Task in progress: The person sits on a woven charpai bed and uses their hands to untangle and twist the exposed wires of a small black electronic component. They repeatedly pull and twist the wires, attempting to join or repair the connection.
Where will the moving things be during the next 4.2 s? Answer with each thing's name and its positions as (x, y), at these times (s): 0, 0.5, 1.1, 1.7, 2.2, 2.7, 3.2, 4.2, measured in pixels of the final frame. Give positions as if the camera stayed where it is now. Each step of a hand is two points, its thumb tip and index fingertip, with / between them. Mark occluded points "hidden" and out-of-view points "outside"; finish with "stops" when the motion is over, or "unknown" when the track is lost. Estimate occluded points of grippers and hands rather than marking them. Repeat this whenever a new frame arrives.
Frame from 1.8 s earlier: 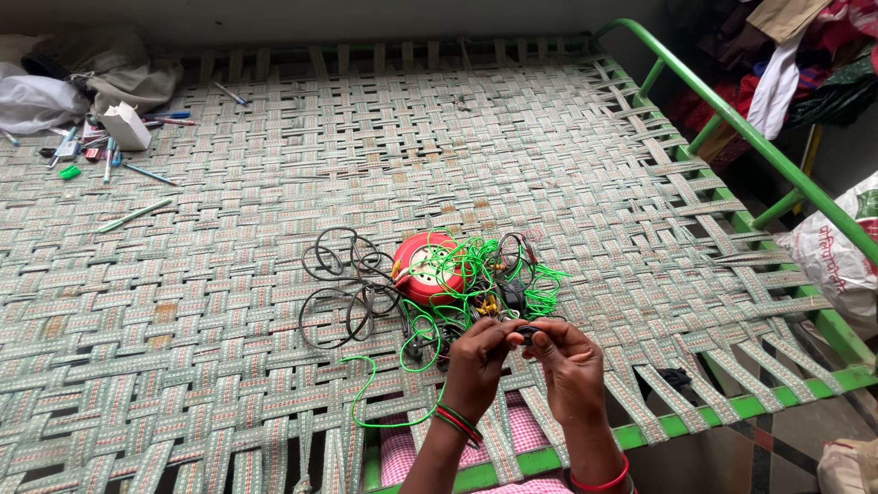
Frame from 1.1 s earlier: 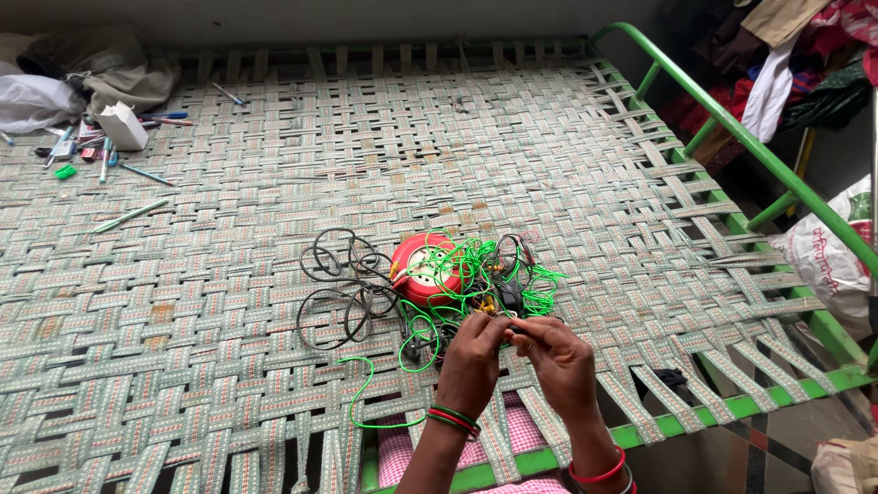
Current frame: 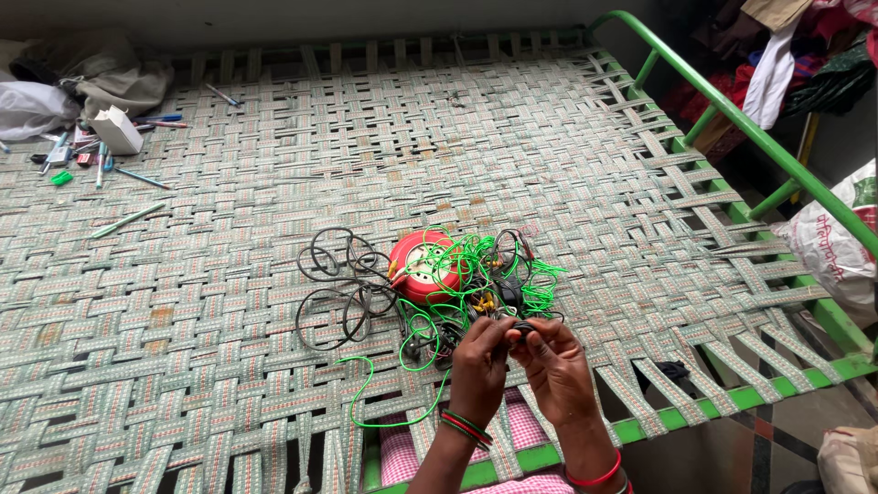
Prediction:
small black coiled wire bundle: (521, 328) (528, 330) (513, 327) (517, 325) (518, 323) (507, 323) (503, 325) (514, 323)
left hand: (509, 337)/(513, 317) (519, 337)/(522, 317) (498, 329)/(501, 313) (508, 329)/(506, 312) (507, 333)/(514, 309) (500, 333)/(505, 313) (491, 326)/(494, 315) (506, 318)/(510, 311)
right hand: (535, 336)/(534, 324) (541, 334)/(535, 321) (523, 342)/(521, 318) (531, 329)/(525, 323) (535, 325)/(528, 315) (518, 331)/(515, 317) (514, 337)/(516, 314) (530, 327)/(525, 318)

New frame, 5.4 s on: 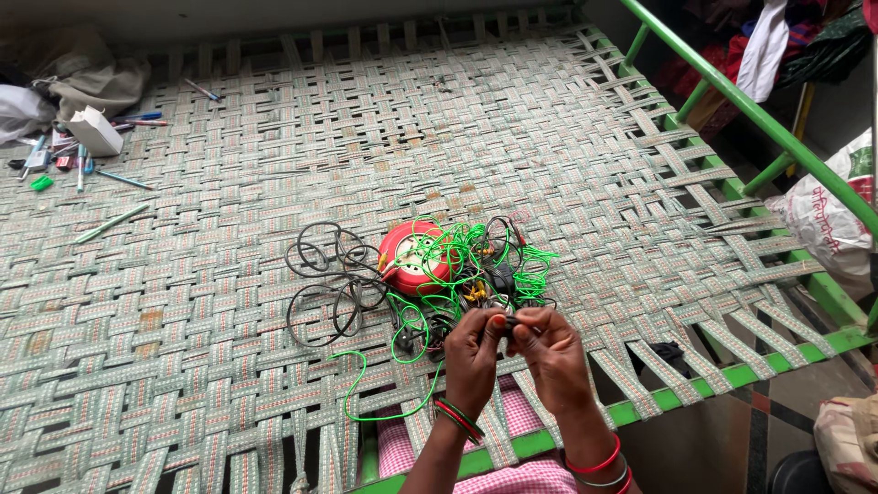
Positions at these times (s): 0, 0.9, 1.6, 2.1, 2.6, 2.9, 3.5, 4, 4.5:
left hand: (503, 317)/(503, 314) (501, 326)/(501, 317) (498, 329)/(509, 307) (499, 318)/(523, 313) (497, 320)/(509, 315) (498, 318)/(517, 314) (497, 318)/(514, 321) (499, 321)/(511, 334) (498, 328)/(505, 335)
right hand: (522, 329)/(521, 322) (511, 330)/(508, 319) (521, 327)/(521, 315) (530, 327)/(531, 315) (516, 326)/(512, 313) (527, 327)/(526, 318) (523, 325)/(521, 312) (516, 329)/(513, 310) (503, 347)/(500, 307)

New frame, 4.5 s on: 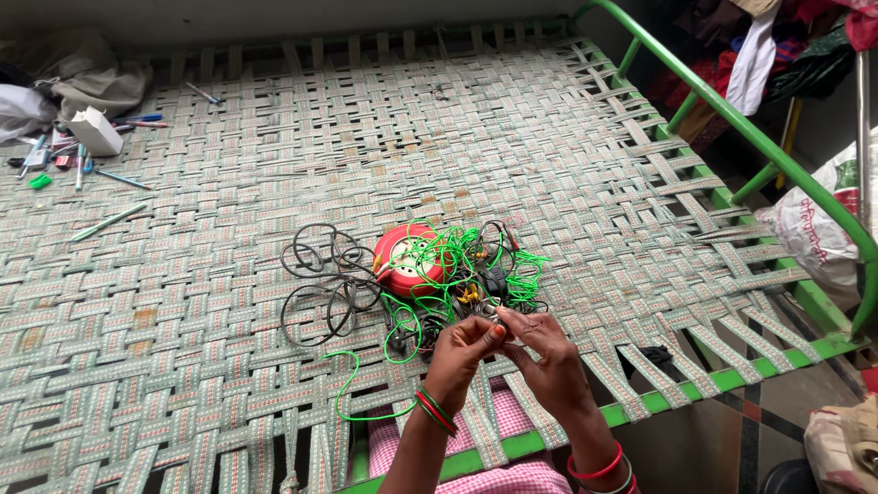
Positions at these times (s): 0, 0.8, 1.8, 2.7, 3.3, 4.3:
small black coiled wire bundle: (503, 331) (493, 332) (494, 332) (553, 294) (552, 287) (572, 308)
black cable with yellow plugs: (468, 294) (468, 294) (468, 294) (468, 294) (472, 267) (501, 291)
left hand: (497, 329)/(503, 335) (488, 325)/(504, 329) (492, 330)/(505, 340) (480, 291)/(484, 288) (465, 263)/(464, 262) (491, 287)/(498, 282)
right hand: (502, 347)/(500, 307) (492, 343)/(490, 313) (495, 342)/(488, 317) (548, 303)/(555, 281) (554, 294)/(561, 277) (508, 307)/(513, 287)

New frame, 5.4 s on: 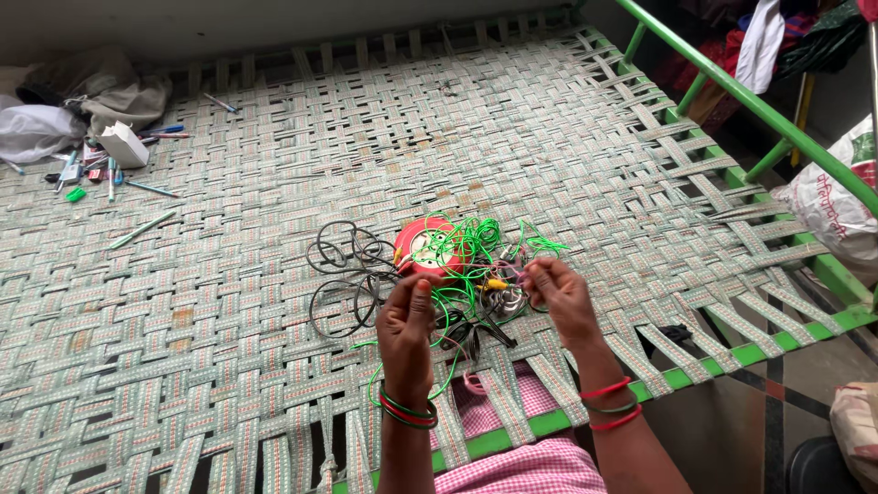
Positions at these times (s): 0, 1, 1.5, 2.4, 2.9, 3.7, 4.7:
thin pink wire: (513, 276) (466, 326) (462, 326) (471, 294) (485, 302) (508, 308) (501, 290)
left hand: (421, 285)/(438, 282) (326, 297)/(330, 292) (396, 298)/(356, 294) (437, 289)/(447, 277) (469, 308)/(483, 284) (502, 315)/(507, 296) (495, 297)/(497, 291)
right hand: (532, 269)/(524, 266) (521, 327)/(513, 307) (542, 284)/(539, 269) (531, 305)/(523, 284) (502, 315)/(495, 297) (517, 312)/(514, 301) (514, 288)/(511, 290)

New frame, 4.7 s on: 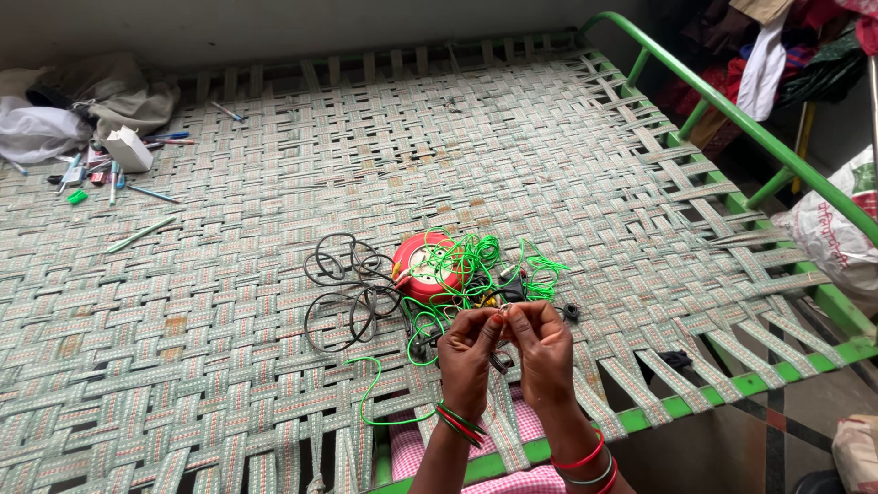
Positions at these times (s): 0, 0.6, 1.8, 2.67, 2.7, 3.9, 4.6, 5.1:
left hand: (497, 320)/(500, 314) (492, 323)/(492, 316) (498, 318)/(505, 312) (510, 328)/(515, 319) (512, 328)/(518, 319) (497, 329)/(495, 317) (496, 331)/(500, 324) (510, 329)/(514, 320)
right hand: (517, 311)/(514, 312) (507, 329)/(502, 320) (516, 314)/(513, 311) (526, 319)/(523, 318) (529, 318)/(525, 318) (518, 330)/(511, 320) (515, 331)/(511, 321) (530, 320)/(522, 319)

